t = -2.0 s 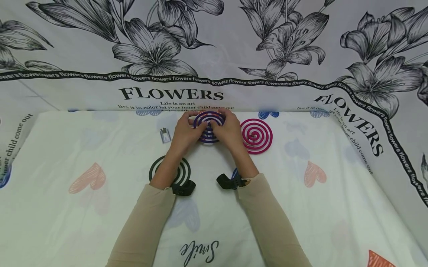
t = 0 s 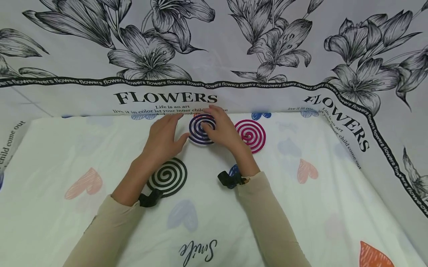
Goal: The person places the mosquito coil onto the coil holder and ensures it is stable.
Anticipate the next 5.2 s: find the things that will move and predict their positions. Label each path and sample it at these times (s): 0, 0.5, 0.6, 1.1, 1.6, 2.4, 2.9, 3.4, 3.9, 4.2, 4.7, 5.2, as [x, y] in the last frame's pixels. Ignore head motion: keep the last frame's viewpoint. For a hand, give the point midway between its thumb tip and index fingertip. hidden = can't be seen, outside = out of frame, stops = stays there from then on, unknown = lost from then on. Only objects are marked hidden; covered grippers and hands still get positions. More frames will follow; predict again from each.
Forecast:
dark green mosquito coil: [167, 177] [167, 177] [167, 177] [167, 177] [167, 177] [167, 177] [166, 176] [167, 176] [167, 176] [168, 175] [168, 170] [168, 164]
left hand: [179, 124] [162, 134] [157, 136] [143, 154] [147, 159] [154, 176] [153, 180] [154, 180] [155, 181] [154, 180] [153, 177] [152, 170]
right hand: [198, 117] [191, 121] [189, 123] [179, 140] [168, 153] [165, 168] [166, 173] [167, 174] [168, 174] [168, 173] [168, 171] [168, 165]

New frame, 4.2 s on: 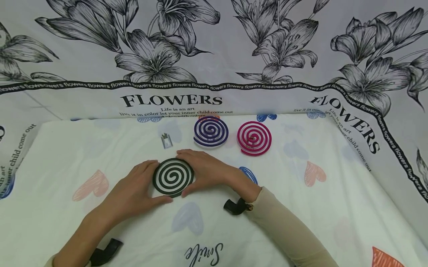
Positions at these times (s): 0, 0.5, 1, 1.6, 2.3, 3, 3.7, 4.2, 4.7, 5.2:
dark green mosquito coil: [173, 177] [174, 172] [173, 166] [172, 159] [169, 152] [168, 143] [163, 131] [162, 132] [164, 130] [161, 129]
left hand: [160, 182] [159, 179] [158, 172] [160, 164] [157, 154] [154, 136] [150, 124] [148, 125] stops
right hand: [173, 175] [173, 173] [173, 167] [173, 158] [166, 141] [166, 131] [162, 118] [161, 120] [163, 117] [158, 116]

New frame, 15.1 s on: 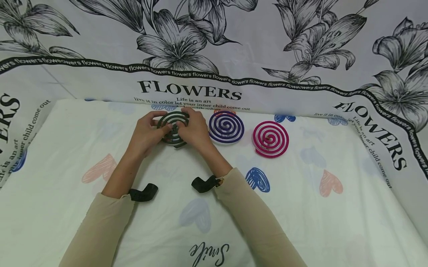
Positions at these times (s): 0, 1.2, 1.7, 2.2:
left hand: [163, 119] [161, 114] [155, 109] [155, 119]
right hand: [174, 115] [171, 111] [177, 107] [194, 114]

